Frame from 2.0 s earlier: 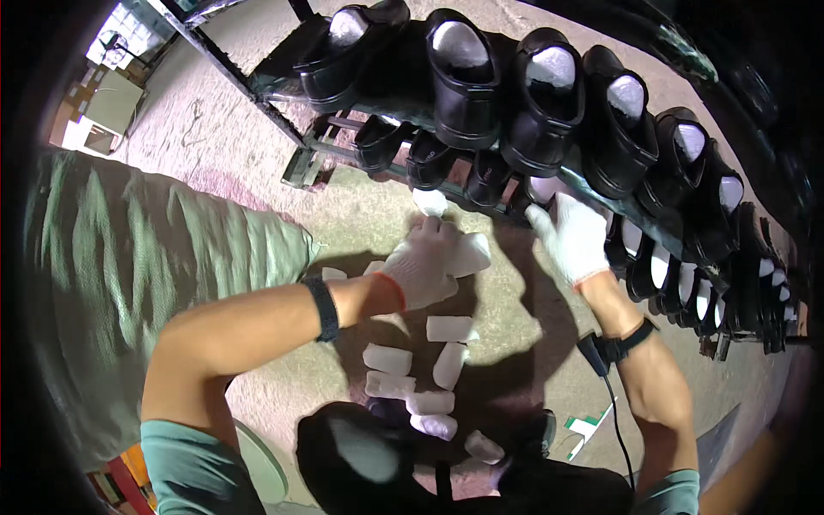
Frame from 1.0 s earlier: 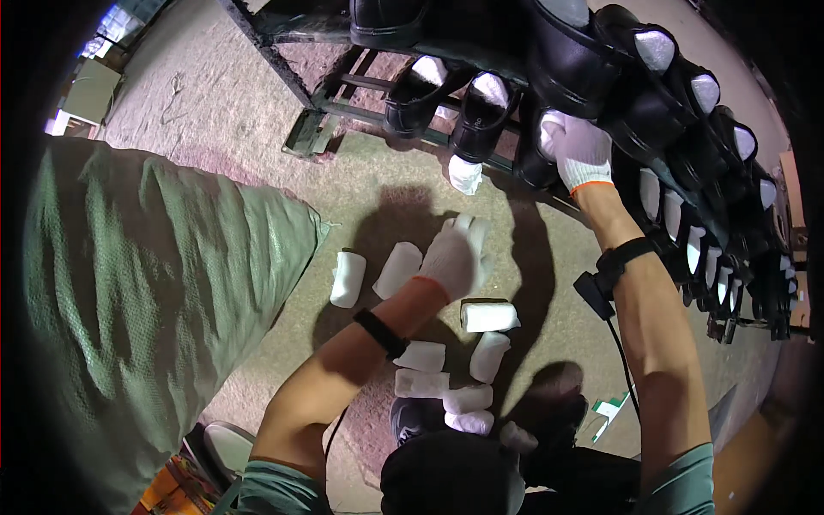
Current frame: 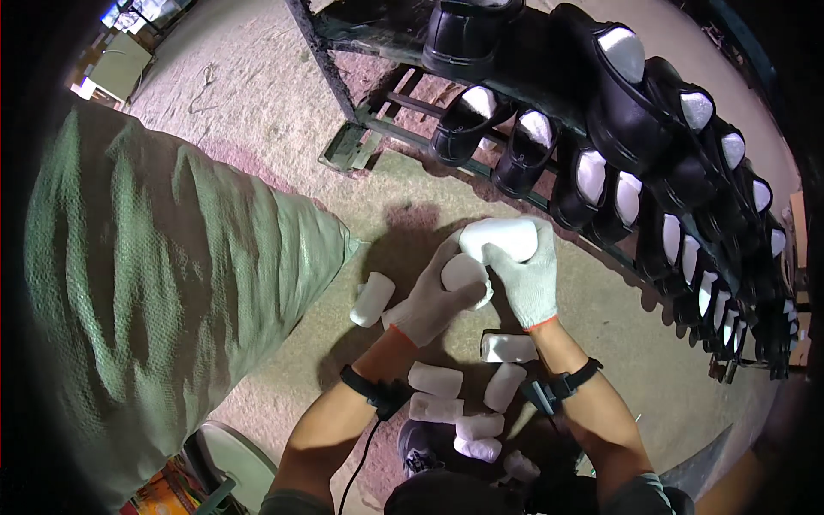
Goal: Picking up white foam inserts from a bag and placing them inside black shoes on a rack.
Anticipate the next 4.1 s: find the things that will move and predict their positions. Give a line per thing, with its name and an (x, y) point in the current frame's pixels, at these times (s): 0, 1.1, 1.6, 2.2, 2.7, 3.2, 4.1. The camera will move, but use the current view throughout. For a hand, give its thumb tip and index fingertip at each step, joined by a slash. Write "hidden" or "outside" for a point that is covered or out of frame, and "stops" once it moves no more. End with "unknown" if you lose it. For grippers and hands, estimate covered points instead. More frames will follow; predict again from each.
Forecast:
white foam insert: (500, 238) (524, 142) (527, 144) (538, 145) stops
white foam insert: (465, 277) (509, 222) (451, 229) (461, 245) (467, 111) (468, 124) (480, 106)
white foam insert: (393, 317) (393, 317) (393, 317) (393, 317) (393, 317) (393, 317) (441, 250)
white foam insert: (372, 299) (372, 299) (372, 299) (372, 299) hidden hidden (408, 227)
left hand: (485, 290)/(469, 238) (520, 236)/(498, 186) (463, 217)/(470, 209) (439, 201)/(491, 216) (462, 177)/(434, 156) (451, 209)/(452, 183) (463, 267)/(430, 226)
right hand: (488, 248)/(517, 227) (523, 130)/(529, 134) (514, 138)/(524, 144) (490, 213)/(486, 162) (461, 100)/(480, 103) (476, 118)/(479, 119) (449, 274)/(448, 207)

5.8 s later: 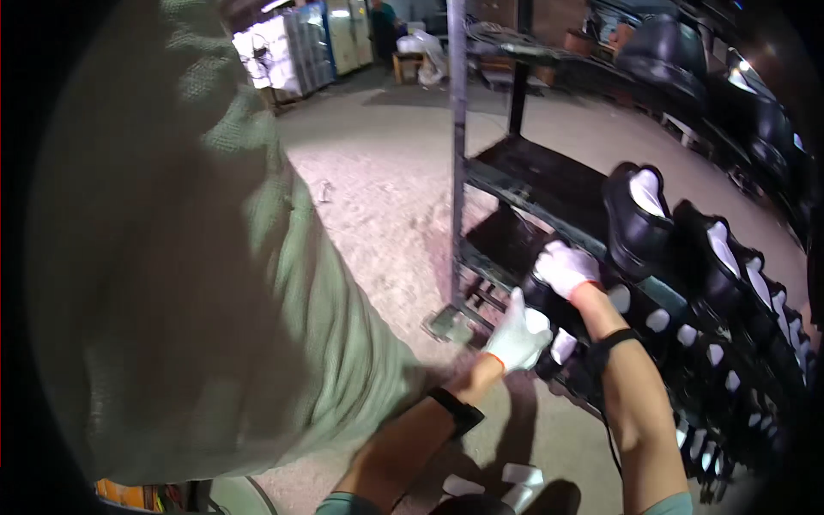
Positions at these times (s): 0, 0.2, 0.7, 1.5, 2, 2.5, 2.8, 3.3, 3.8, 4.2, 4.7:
white foam insert: (536, 321) (523, 322) (536, 342) (611, 305) (627, 311) (611, 286) (614, 292) (616, 310) stops
white foam insert: (521, 475) (521, 475) (521, 475) (521, 475) (521, 475) (521, 475) (521, 475) (513, 469) (662, 332) (651, 324) (650, 327)
white foam insert: (463, 487) (463, 487) (463, 487) (463, 487) (463, 487) (463, 487) (463, 487) (496, 479) (531, 468) (625, 415) (616, 402)
white foam insert: (455, 504) (455, 504) (455, 504) (455, 504) (455, 504) (455, 504) (471, 502) (498, 496) (526, 489) (608, 446) (614, 439)
left hand: (547, 332)/(509, 290) (533, 334)/(501, 295) (531, 350)/(525, 315) (592, 370)/(581, 349) (563, 368)/(560, 368) (467, 442)/(474, 426) (468, 508)/(475, 473) (474, 508)/(469, 484) (531, 485)/(528, 463) (617, 430)/(621, 391) (623, 420)/(613, 384)
right hand: (544, 257)/(551, 259) (531, 256)/(538, 253) (547, 338)/(561, 297) (607, 304)/(614, 300) (575, 298)/(576, 297) (607, 286)/(613, 283) (614, 290)/(622, 285) (514, 475)/(512, 462) (680, 320)/(687, 326) (647, 325)/(653, 323) (658, 331)/(657, 327)

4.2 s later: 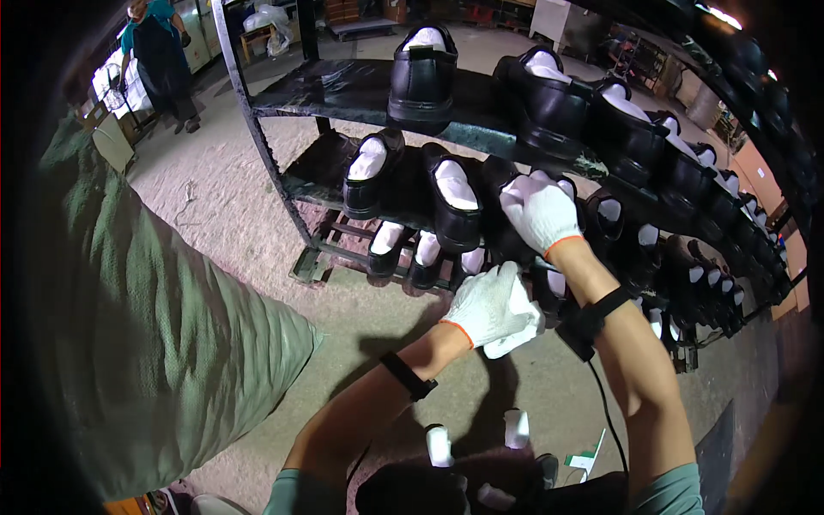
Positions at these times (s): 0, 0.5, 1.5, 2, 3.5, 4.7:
white foam insert: (521, 299) (500, 286) (597, 290) (589, 245) (562, 207) (562, 207)
white foam insert: (512, 337) (511, 328) (565, 320) (568, 280) (548, 290) hidden
left hand: (521, 319)/(508, 275) (519, 304)/(493, 268) (585, 329)/(587, 252) (567, 287)/(578, 224) (558, 315)/(546, 257) (470, 426)/(494, 397)
right hand: (510, 194)/(520, 192) (524, 196)/(524, 194) (594, 302)/(593, 267) (598, 258)/(581, 215) (580, 267)/(579, 238) (555, 254)/(550, 245)

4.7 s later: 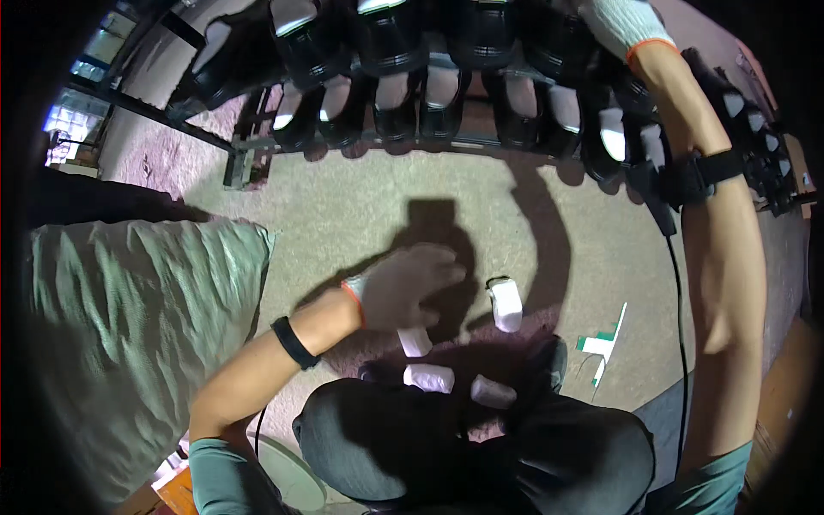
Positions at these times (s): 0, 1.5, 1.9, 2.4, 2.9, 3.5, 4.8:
white foam insert: (505, 304) (669, 34) (674, 46) (668, 40) (696, 54) stops
white foam insert: (413, 340) (707, 167) (704, 172) (678, 161) (787, 225) (773, 132) (756, 90)
white foam insert: (429, 377) hidden hidden hidden (735, 294) (751, 223) (801, 167)
left hand: (446, 313)/(476, 271) (668, 195)/(650, 152) (675, 200)/(659, 164) (645, 196)/(626, 164) (735, 230)/(719, 248) (742, 230)/(737, 217) (688, 289)/(691, 281)
right hand: (517, 49)/(513, 43) (652, 18)/(662, 22) (671, 39)/(675, 43) (664, 33)/(664, 36) (773, 232)/(760, 170) (753, 123)/(757, 124) unknown

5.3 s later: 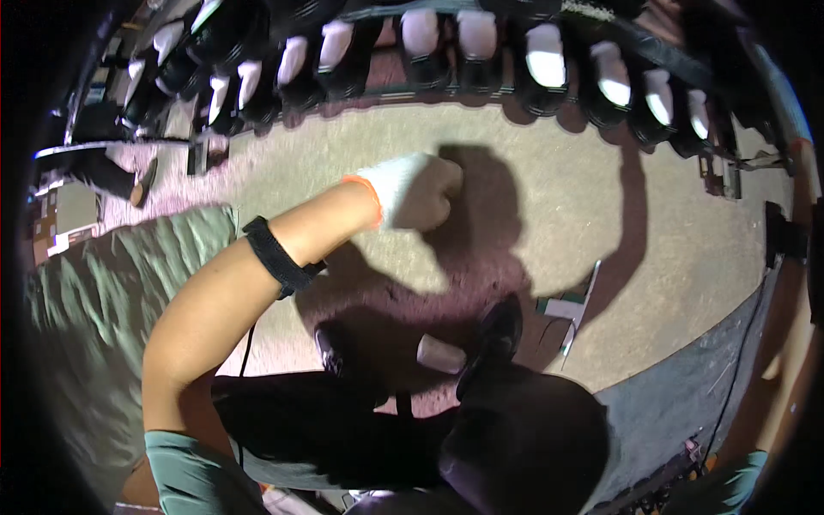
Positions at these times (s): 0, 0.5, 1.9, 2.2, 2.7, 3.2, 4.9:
left hand: (449, 210)/(452, 194) (492, 373)/(489, 366) (803, 203)/(800, 188) (804, 202)/(799, 184) (666, 260)/(684, 223) unknown

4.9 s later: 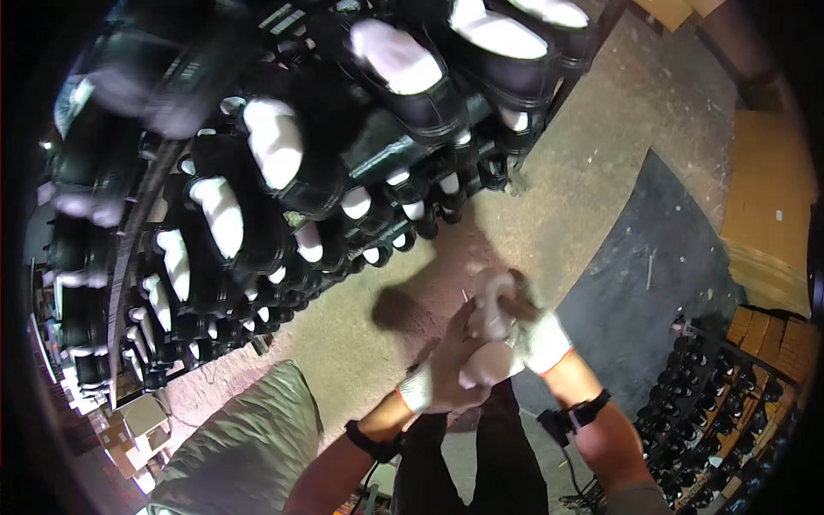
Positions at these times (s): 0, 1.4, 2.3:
white foam insert: (496, 306) (495, 149) (500, 163)
white foam insert: (487, 364) (502, 292) (518, 208)
left hand: (489, 386)/(498, 340) (497, 308)/(498, 280) (523, 209)/(524, 203)
right hand: (505, 301)/(503, 273) (492, 149)/(499, 140) (493, 166)/(494, 152)

